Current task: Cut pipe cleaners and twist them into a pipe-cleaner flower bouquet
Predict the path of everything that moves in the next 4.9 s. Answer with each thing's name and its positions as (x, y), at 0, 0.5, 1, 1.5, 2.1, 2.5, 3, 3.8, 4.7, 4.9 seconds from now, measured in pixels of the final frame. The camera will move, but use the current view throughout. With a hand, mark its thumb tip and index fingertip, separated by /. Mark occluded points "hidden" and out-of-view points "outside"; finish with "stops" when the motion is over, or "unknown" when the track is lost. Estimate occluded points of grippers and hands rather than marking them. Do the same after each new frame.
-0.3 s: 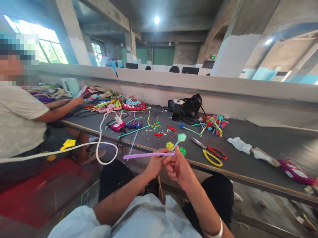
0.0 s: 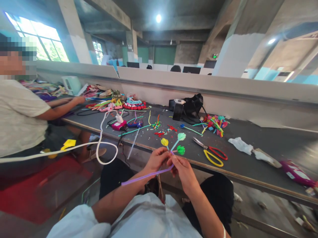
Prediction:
pipe-cleaner flower bouquet: (172, 149) (173, 152) (175, 155) (174, 154) (174, 156) (174, 157) (174, 157) (176, 157) (176, 158) (179, 162)
purple pipe cleaner: (149, 175) (160, 194) (170, 196) (171, 195) (173, 196) (173, 197) (173, 199) (163, 191) (191, 208) (181, 171)
left hand: (173, 153)/(170, 156) (173, 155)/(171, 158) (174, 155)/(169, 159) (175, 156)/(174, 158) (175, 160)/(175, 159) (177, 165)/(176, 161) (176, 162)/(174, 161) (177, 165)/(175, 157) (175, 161)/(173, 164) (176, 163)/(175, 166)
right hand: (172, 155)/(169, 165) (172, 161)/(175, 177) (175, 162)/(178, 177) (178, 162)/(175, 167) (179, 163)/(177, 166) (179, 164)/(177, 165) (175, 173)/(172, 164) (164, 169)/(157, 174) (182, 175)/(177, 176) (182, 178)/(180, 184)

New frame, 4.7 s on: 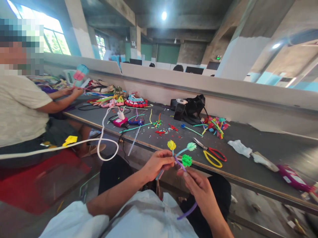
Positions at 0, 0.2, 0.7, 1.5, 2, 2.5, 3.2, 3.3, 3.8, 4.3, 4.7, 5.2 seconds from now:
pipe-cleaner flower bouquet: (178, 157) (181, 160) (183, 167) (184, 165) (183, 168) (184, 179) (185, 174) (182, 169) (182, 164) (187, 180) (184, 170) (184, 170)
purple pipe cleaner: (191, 205) (183, 169) (181, 169) (196, 215) (198, 215) (191, 193) (184, 170) (182, 170) (181, 168) (199, 173) (211, 185) (193, 172)
left hand: (177, 159)/(174, 162) (178, 162)/(176, 164) (179, 164)/(177, 170) (179, 162)/(178, 164) (179, 165)/(177, 168) (183, 177)/(179, 179) (181, 169)/(177, 173) (179, 167)/(177, 172) (181, 163)/(175, 166) (183, 179)/(179, 179) (182, 167)/(178, 171) (188, 172)/(183, 178)
right hand: (183, 173)/(178, 174) (183, 176)/(180, 182) (189, 175)/(192, 185) (180, 169)/(175, 174) (182, 172)/(186, 187) unknown

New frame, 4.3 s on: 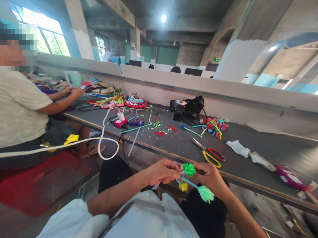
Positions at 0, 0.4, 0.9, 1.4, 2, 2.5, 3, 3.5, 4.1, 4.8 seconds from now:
pipe-cleaner flower bouquet: (186, 179) (184, 169) (183, 169) (183, 164) (187, 176) (186, 171) (179, 165) (178, 165) (177, 165) (182, 172)
purple pipe cleaner: (198, 172) (210, 184) (192, 171) (183, 172) (201, 179) (217, 185) (195, 179) (182, 171) (183, 170) (193, 175)
left hand: (182, 178)/(178, 178) (182, 167)/(178, 171) (187, 171)/(183, 178) (182, 164)/(178, 169) (183, 177)/(180, 176) (185, 171)/(179, 173) (182, 164)/(176, 168) (179, 159)/(176, 168) (179, 164)/(176, 165) (182, 175)/(181, 179)
right hand: (189, 171)/(187, 176) (189, 164)/(185, 168) (187, 168)/(184, 171) (189, 179)/(184, 178) (192, 172)/(187, 171) (188, 167)/(187, 169) (187, 175)/(180, 173) (190, 178)/(183, 173) (189, 178)/(183, 171) (187, 175)/(184, 178)

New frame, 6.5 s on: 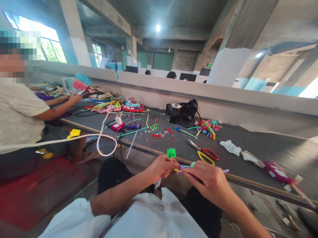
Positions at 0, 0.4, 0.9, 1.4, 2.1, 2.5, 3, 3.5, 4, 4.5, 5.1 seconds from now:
pipe-cleaner flower bouquet: (175, 164) (177, 167) (178, 169) (177, 165) (176, 166) (178, 168) (179, 169) (178, 167) (179, 167) (180, 172) (177, 169)
purple pipe cleaner: (201, 170) (183, 170) (191, 171) (184, 170) (184, 173) (186, 172) (184, 170) (187, 171) (188, 170) (185, 171) (185, 172)
left hand: (181, 166)/(178, 169) (177, 169)/(178, 171) (183, 175)/(182, 177) (178, 167)/(178, 170) (182, 168)/(178, 170) (180, 171)/(178, 173) (183, 175)/(181, 175) (179, 168)/(175, 170) (181, 171)/(180, 172) (184, 179)/(183, 179) (180, 171)/(178, 174)
right hand: (187, 173)/(182, 173) (188, 174)/(185, 173) (187, 168)/(184, 171) (190, 175)/(185, 174) (191, 179)/(186, 181) (191, 175)/(187, 174) (187, 168)/(184, 170) (193, 176)/(189, 176) (193, 173)/(192, 176) (187, 167)/(185, 169) (190, 173)/(187, 175)

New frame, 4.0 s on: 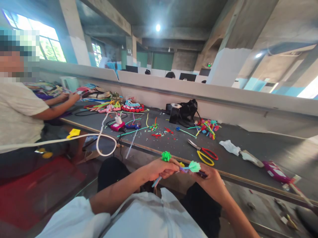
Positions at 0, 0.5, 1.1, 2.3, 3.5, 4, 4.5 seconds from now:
pipe-cleaner flower bouquet: (178, 166) (179, 171) (177, 168) (178, 173) (177, 172) (178, 170) (173, 164)
left hand: (180, 170)/(180, 171) (184, 177)/(182, 178) (180, 170)/(178, 173) (180, 182)/(180, 182) (180, 179)/(182, 181) (183, 177)/(183, 177) (178, 165)/(177, 167)
right hand: (193, 172)/(191, 175) (186, 166)/(185, 168) (189, 172)/(186, 174) (185, 167)/(183, 169) (188, 169)/(184, 168) (187, 165)/(184, 167) (189, 176)/(183, 175)

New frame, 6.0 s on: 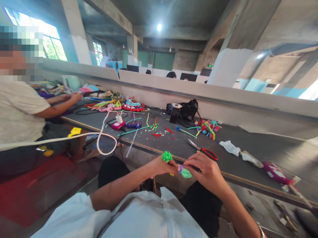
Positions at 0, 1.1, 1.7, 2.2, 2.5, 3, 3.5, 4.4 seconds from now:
pipe-cleaner flower bouquet: (175, 167) (174, 169) (177, 168) (178, 166) (177, 159) (175, 161) (171, 162) (172, 167)
purple pipe cleaner: (181, 169) (203, 176) (199, 153) (192, 142) (189, 137) (177, 136) (178, 137) (187, 163)
left hand: (178, 173)/(178, 175) (179, 159)/(182, 173) (179, 170)/(178, 177) (176, 167)/(178, 176) (166, 161)/(166, 153) (171, 161)/(176, 153) (175, 156)/(174, 154) (175, 161)/(173, 161)
right hand: (186, 166)/(184, 168) (188, 160)/(181, 163) (194, 156)/(187, 153) (182, 157)/(182, 153) (181, 153)/(182, 148) (175, 154)/(175, 151) (177, 157)/(176, 150) (181, 162)/(178, 165)

